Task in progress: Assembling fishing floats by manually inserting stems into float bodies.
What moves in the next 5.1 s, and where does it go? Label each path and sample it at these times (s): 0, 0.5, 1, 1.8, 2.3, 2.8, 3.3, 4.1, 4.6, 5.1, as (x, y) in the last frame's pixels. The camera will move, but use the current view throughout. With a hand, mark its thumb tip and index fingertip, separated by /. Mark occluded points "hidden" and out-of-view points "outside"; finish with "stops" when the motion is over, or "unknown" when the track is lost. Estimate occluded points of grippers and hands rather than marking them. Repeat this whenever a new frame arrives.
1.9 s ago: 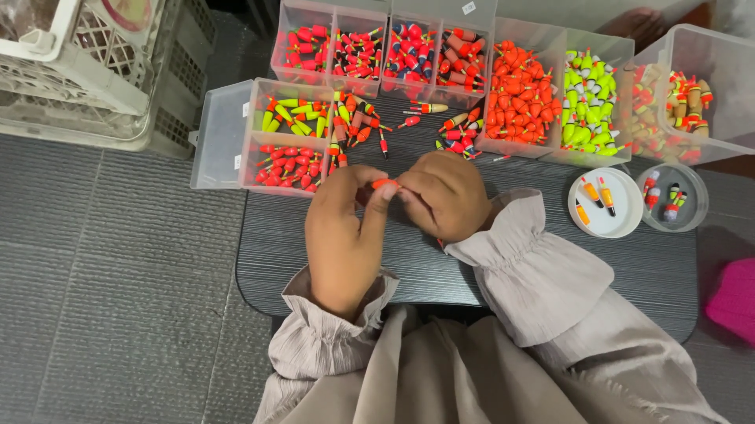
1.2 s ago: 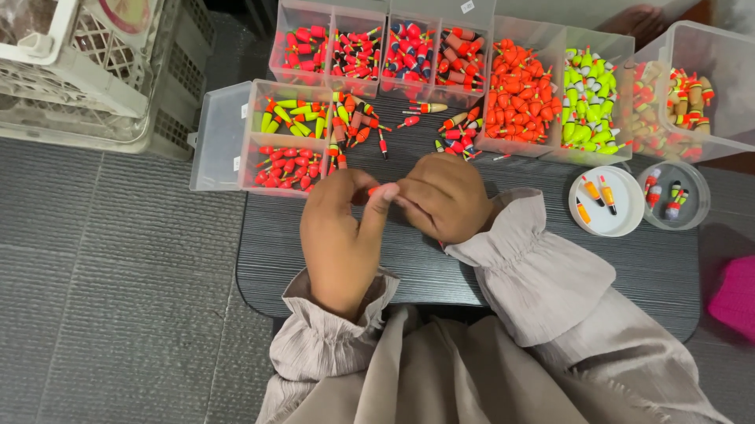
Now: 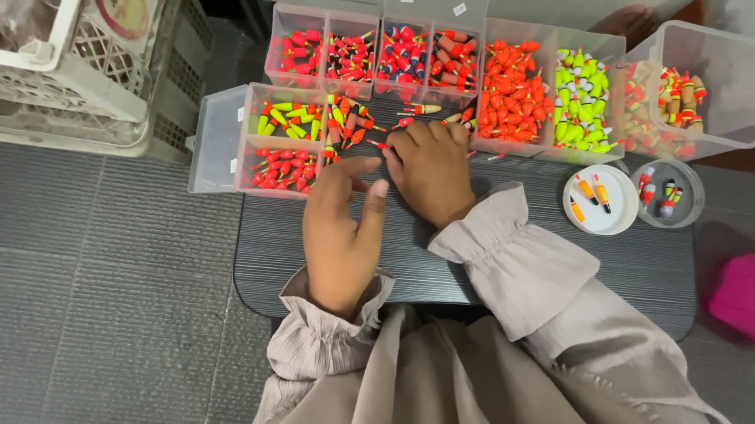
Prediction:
small red and black float: (380, 145) (461, 156) (433, 147) (426, 147) (431, 151) (429, 154) (429, 154) hidden hidden hidden
left hand: (377, 182)/(376, 162) (414, 146)/(409, 148) (402, 127)/(403, 141) (404, 123)/(413, 144) (405, 127)/(415, 147) (406, 127)/(413, 147) (398, 127)/(409, 145) (349, 96)/(347, 77) (421, 133)/(425, 115) (400, 110)/(400, 120)
right hand: (386, 150)/(393, 144) (425, 149)/(429, 140) (421, 140)/(424, 131) (424, 142)/(432, 134) (422, 141)/(436, 139) (424, 142)/(435, 140) (422, 145)/(428, 132) (363, 202)/(346, 190) (386, 169)/(391, 160) (412, 142)/(414, 129)

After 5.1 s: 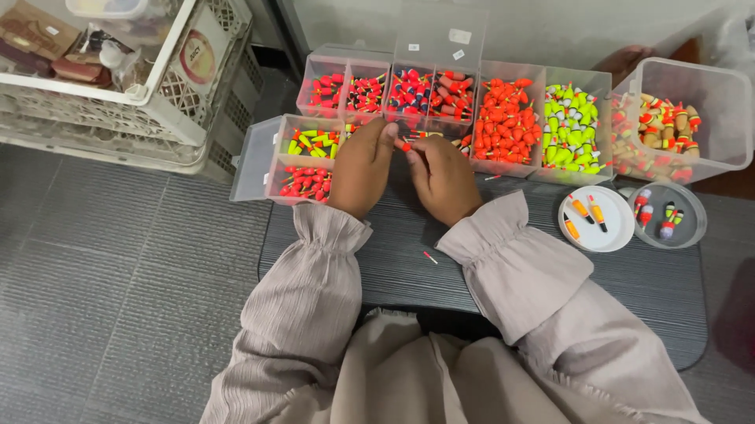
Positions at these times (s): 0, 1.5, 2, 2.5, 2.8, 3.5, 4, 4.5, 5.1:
brown float with orange band: (402, 145) (416, 135) (417, 135) (417, 136) (416, 136) (416, 118) hidden hidden hidden
left hand: (393, 125)/(396, 136) (408, 133)/(409, 126) (403, 128)/(398, 126) (407, 127)/(402, 123) (404, 125)/(396, 124) (391, 132)/(387, 99) (369, 139)/(375, 132) (388, 143)/(392, 140) (402, 132)/(411, 126)
right hand: (408, 155)/(410, 145) (419, 150)/(415, 148) (419, 152)/(413, 155) (422, 149)/(418, 151) (419, 149)/(417, 146) (426, 133)/(426, 133) (429, 126)/(435, 111) (401, 154)/(409, 145) (417, 143)/(415, 140)

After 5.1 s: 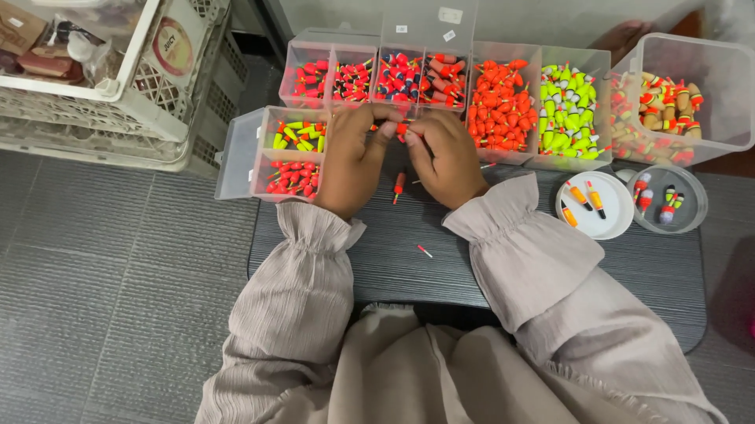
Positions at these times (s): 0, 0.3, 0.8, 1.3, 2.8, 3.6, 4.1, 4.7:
brown float with orange band: (400, 128) (394, 131) (404, 128) (404, 128) (415, 108) hidden hidden hidden
brown float with orange band: (399, 185) (399, 185) (399, 185) (399, 185) (399, 185) (399, 128) stops
left hand: (392, 124)/(401, 117) (387, 117)/(389, 125) (392, 119)/(387, 124) (397, 120)/(400, 113) (389, 118)/(387, 96) (398, 135)/(400, 126) (383, 129)/(386, 130) (381, 127)/(381, 150)
right hand: (409, 135)/(406, 131) (403, 139)/(405, 136) (410, 139)/(408, 131) (412, 141)/(405, 128) (419, 120)/(419, 108) (405, 136)/(402, 118) (400, 134)/(405, 125) (400, 137)/(411, 149)

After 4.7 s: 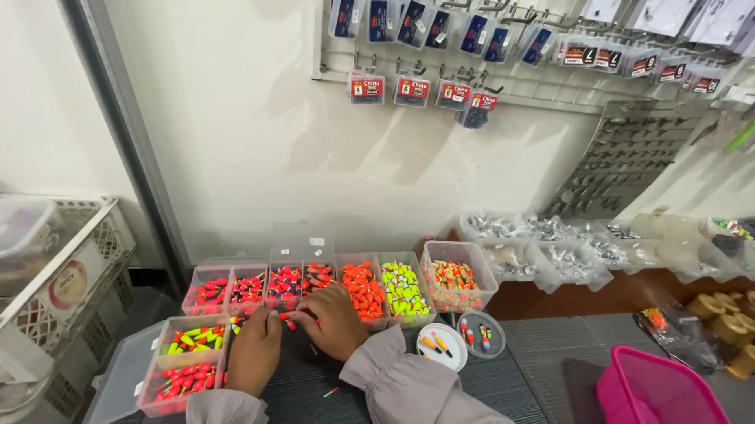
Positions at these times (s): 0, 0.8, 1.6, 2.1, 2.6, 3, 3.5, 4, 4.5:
left hand: (274, 313)/(275, 332) (276, 309)/(278, 326) (273, 311)/(277, 317) (273, 312)/(278, 321) (268, 312)/(273, 322) (276, 325)/(281, 317) (278, 328)/(279, 316) (278, 319)/(281, 323) (279, 320)/(287, 327)
right hand: (289, 313)/(299, 323) (293, 316)/(299, 306) (296, 319)/(299, 309) (291, 323)/(297, 310) (291, 318)/(294, 307) (317, 291)/(320, 272) (286, 333)/(291, 326) (287, 324)/(281, 317) (288, 321)/(290, 316)

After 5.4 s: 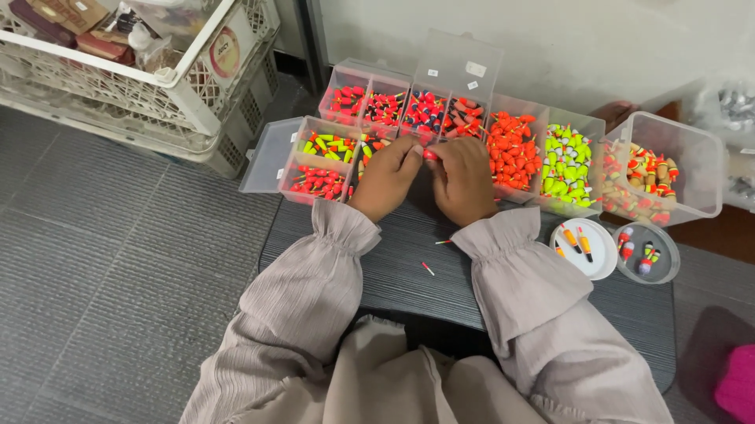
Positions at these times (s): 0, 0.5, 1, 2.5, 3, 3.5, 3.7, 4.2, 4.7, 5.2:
brown float with orange band: hidden hidden (371, 193) (424, 159) (425, 158) (426, 158) (427, 156) (423, 158) (422, 156) hidden
left hand: (417, 147)/(422, 161) (424, 153)/(425, 164) (339, 128)/(337, 139) (421, 152)/(417, 155) (416, 149)/(417, 156) (416, 149)/(417, 145) (423, 152)/(413, 126) (412, 148)/(412, 142) (413, 148)/(414, 141) (405, 138)/(404, 121)
right hand: (427, 160)/(429, 148) (431, 160)/(434, 153) (400, 180)/(402, 165) (432, 165)/(432, 160) (434, 164)/(433, 161) (436, 164)/(435, 161) (435, 162)/(436, 160) (432, 165)/(432, 163) (429, 167)/(429, 163) (448, 142)/(446, 137)

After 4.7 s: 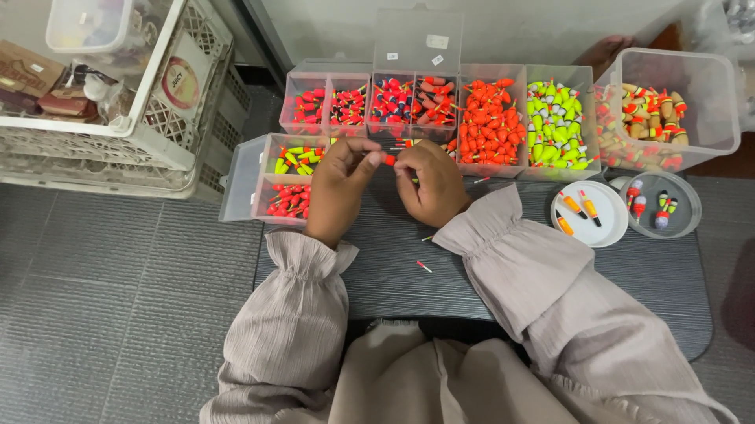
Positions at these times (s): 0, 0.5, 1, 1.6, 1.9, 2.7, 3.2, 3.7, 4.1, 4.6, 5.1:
brown float with orange band: hidden hidden (333, 213) hidden hidden hidden hidden (377, 163) (379, 158) (400, 179) (432, 224)
thin yellow and red stem: (427, 238) (427, 238) (427, 238) (427, 238) (427, 238) (427, 238) (427, 238) (427, 238) (427, 238) (427, 238) (444, 227)
left hand: (374, 154)/(375, 146) (361, 147)/(355, 130) (286, 137)/(286, 131) (323, 142)/(326, 137) (305, 141)/(304, 134) (330, 158)/(324, 165) (371, 160)/(372, 170) (376, 156)/(380, 154) (370, 153)/(378, 153) (407, 189)/(402, 171) (437, 226)/(437, 213)
right hand: (398, 168)/(397, 165) (413, 139)/(409, 133) (342, 215)/(343, 199) (344, 212)/(347, 206) (331, 223)/(333, 220) (369, 181)/(352, 161) (375, 176)/(369, 171) (384, 170)/(380, 165) (391, 162)/(389, 160) (422, 190)/(418, 180) (446, 230)/(447, 230)

